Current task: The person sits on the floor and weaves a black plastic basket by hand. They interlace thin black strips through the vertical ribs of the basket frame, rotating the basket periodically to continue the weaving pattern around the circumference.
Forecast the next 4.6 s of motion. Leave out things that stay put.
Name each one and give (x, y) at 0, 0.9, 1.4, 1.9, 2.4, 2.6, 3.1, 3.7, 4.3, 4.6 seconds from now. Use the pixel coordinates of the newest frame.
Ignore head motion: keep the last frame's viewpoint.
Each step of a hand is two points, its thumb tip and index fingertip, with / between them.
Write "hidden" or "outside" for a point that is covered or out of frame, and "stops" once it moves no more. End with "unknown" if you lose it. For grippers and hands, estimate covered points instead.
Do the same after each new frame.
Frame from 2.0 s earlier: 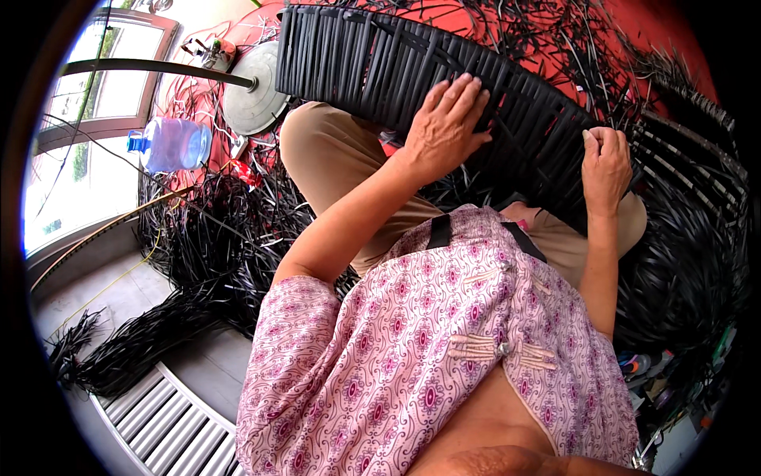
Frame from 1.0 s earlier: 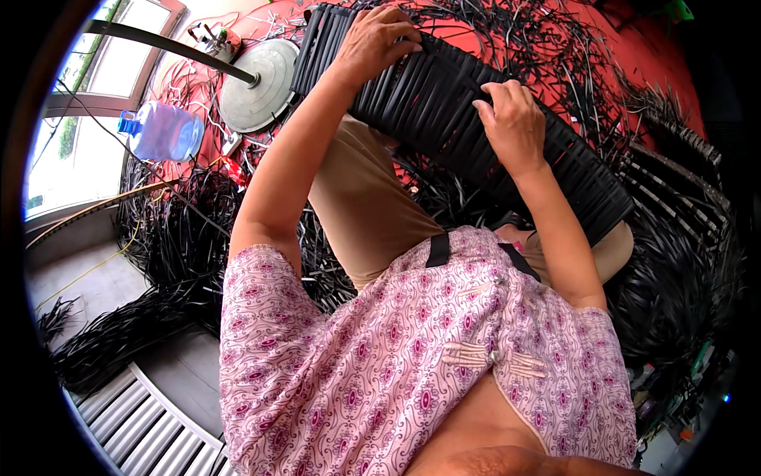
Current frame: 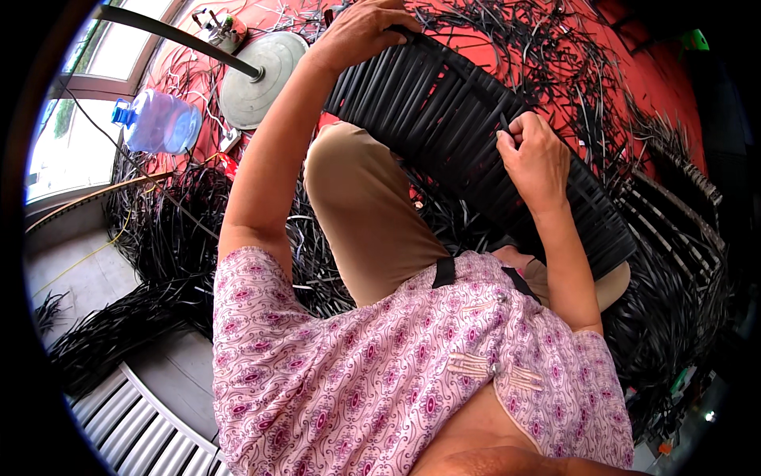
black woven basket panel: (466, 129) (453, 123) (453, 129) (455, 136) (460, 129) (473, 124) (495, 138) (495, 150) (491, 144) (486, 143)
thin black plastic strip: hidden hidden hidden hidden (366, 41) (368, 44) (418, 71) (471, 101) (465, 97) (461, 93)
left hand: (406, 40)/(419, 28) (344, 18)/(351, 4) (330, 24)/(327, 18) (325, 33)/(328, 24) (325, 40)/(338, 30) (322, 59)/(339, 38) (395, 61)/(406, 47) (404, 81)/(412, 76) (426, 71)/(432, 57) (417, 72)/(421, 63)
right hand: (503, 133)/(518, 131) (421, 46)/(433, 40) (417, 49)/(428, 41) (410, 57)/(418, 44) (412, 59)/(414, 65) (406, 70)/(408, 67) (396, 141)/(390, 117) (524, 145)/(530, 137) (500, 138)/(511, 141) (500, 130)/(510, 135)

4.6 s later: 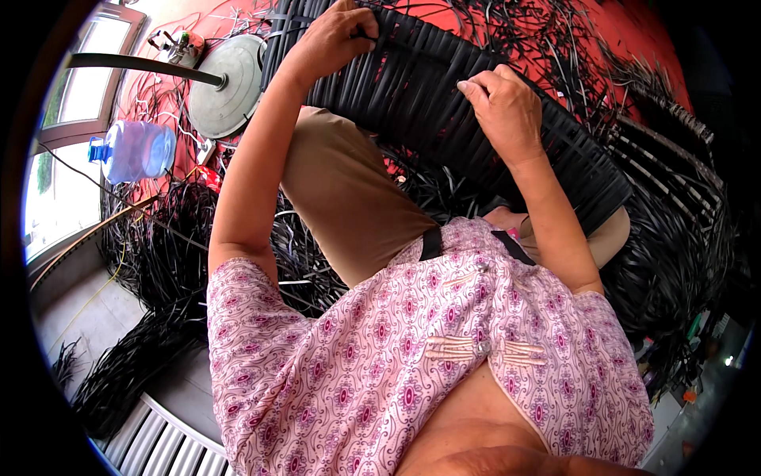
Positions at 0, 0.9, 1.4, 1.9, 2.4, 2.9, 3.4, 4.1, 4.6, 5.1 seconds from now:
black woven basket panel: (452, 101) (453, 105) (455, 106) (451, 105) (441, 99) (447, 98) (452, 94) (426, 77) (429, 81) (432, 85)
thin black plastic strip: (416, 55) (432, 68) (435, 72) (430, 76) (430, 74) (361, 54) (350, 46) (329, 39) (325, 35) (325, 32)
left hand: (369, 43)/(371, 34) (404, 55)/(400, 45) (415, 61)/(407, 49) (404, 70)/(397, 60) (407, 85)/(395, 79) (331, 64)/(333, 61) (317, 39)/(319, 20) (273, 23)/(273, 21) (272, 29)/(275, 32) outside
right hand: (463, 84)/(476, 89) (464, 94)/(467, 80) (460, 94)/(464, 81) (460, 90)/(466, 72) (454, 87)/(462, 69) (396, 72)/(406, 70) (387, 63)/(395, 70) (389, 58)/(394, 62) stops

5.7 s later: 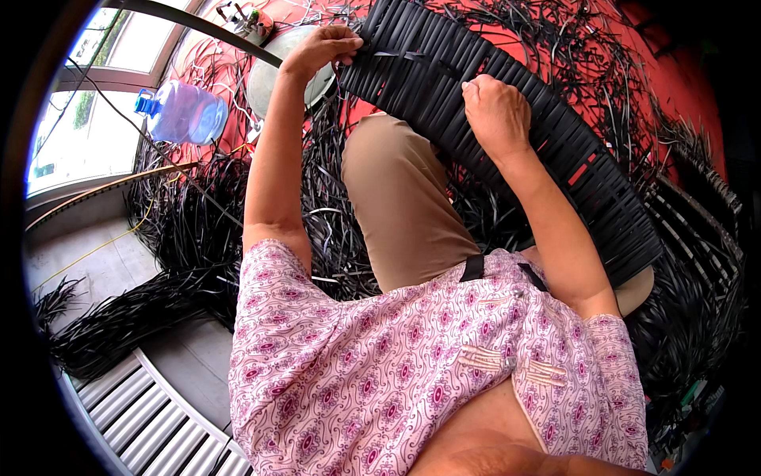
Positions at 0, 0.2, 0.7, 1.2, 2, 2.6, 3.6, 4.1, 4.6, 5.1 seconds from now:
black woven basket panel: (509, 121) (510, 122) (510, 122) (511, 122) (512, 122) (510, 123) (507, 122) (505, 121) (503, 117) (501, 108)
thin black plastic strip: (411, 56) (413, 55) (411, 57) (417, 49) (411, 70) (400, 67) (408, 62) (409, 63) (406, 58) (373, 38)
left hand: (362, 41)/(360, 44) (358, 39)/(356, 46) (350, 62)/(344, 60) (358, 27)/(353, 24) (355, 13)/(357, 17) (343, 58)/(327, 71) (348, 53)/(336, 52) (346, 46)/(351, 45) (349, 45)/(355, 42) (354, 38)/(353, 34)
right hand: (467, 81)/(477, 94) (469, 81)/(477, 92) (467, 82)/(475, 92) (469, 81)/(478, 92) (468, 81)/(477, 92) (466, 87)/(472, 91) (469, 95)/(472, 91) (471, 95)/(474, 91) (464, 101)/(472, 96) (392, 47)/(400, 42)

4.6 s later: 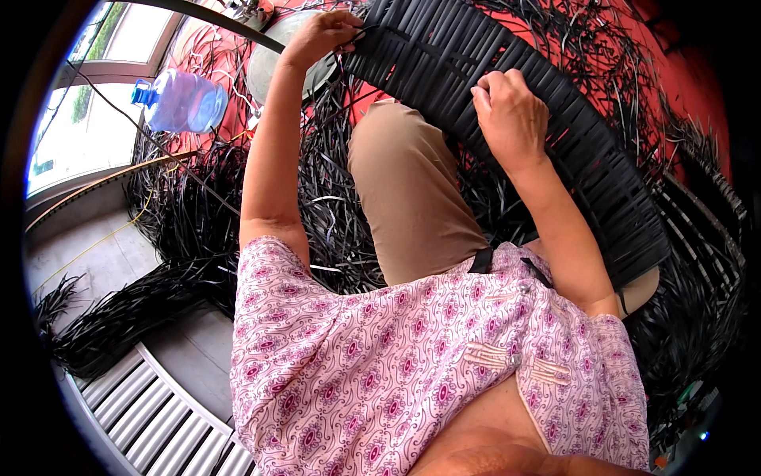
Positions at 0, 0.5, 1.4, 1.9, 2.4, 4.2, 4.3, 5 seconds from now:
black woven basket panel: (517, 109) (515, 100) (516, 112) (554, 146) (571, 163) (550, 144) (546, 141) (517, 118)
thin black plastic strip: (416, 44) (381, 23) (432, 19) (522, 96) (548, 114) hidden hidden hidden
left hand: (354, 30)/(361, 26) (360, 23)/(360, 18) outside (451, 58)/(451, 43) (489, 71)/(491, 61) (512, 36)/(520, 25) (494, 29)/(500, 16) (357, 26)/(368, 3)
right hand: (478, 92)/(487, 87) (401, 33)/(410, 28) (531, 37)/(530, 28) (580, 146)/(585, 141) (581, 165)/(586, 151) (537, 78)/(548, 54) (536, 77)/(547, 55) (469, 43)/(473, 48)

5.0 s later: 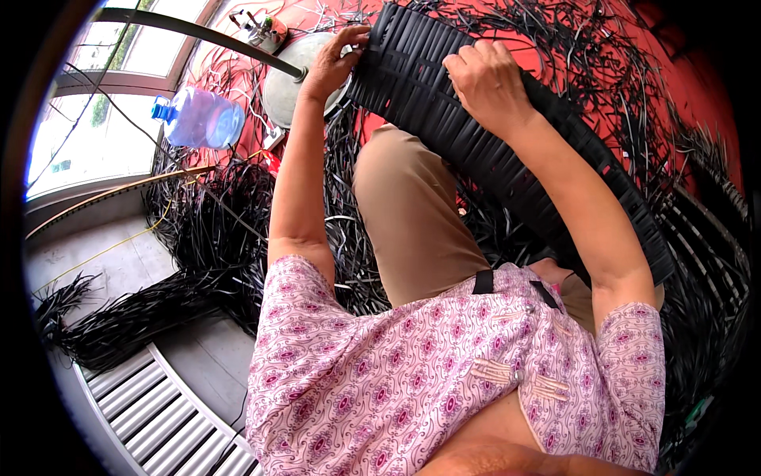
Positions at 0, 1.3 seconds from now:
left hand: (359, 54)/(368, 31) (382, 8)/(372, 9)
right hand: (461, 69)/(465, 74) (468, 45)/(475, 33)

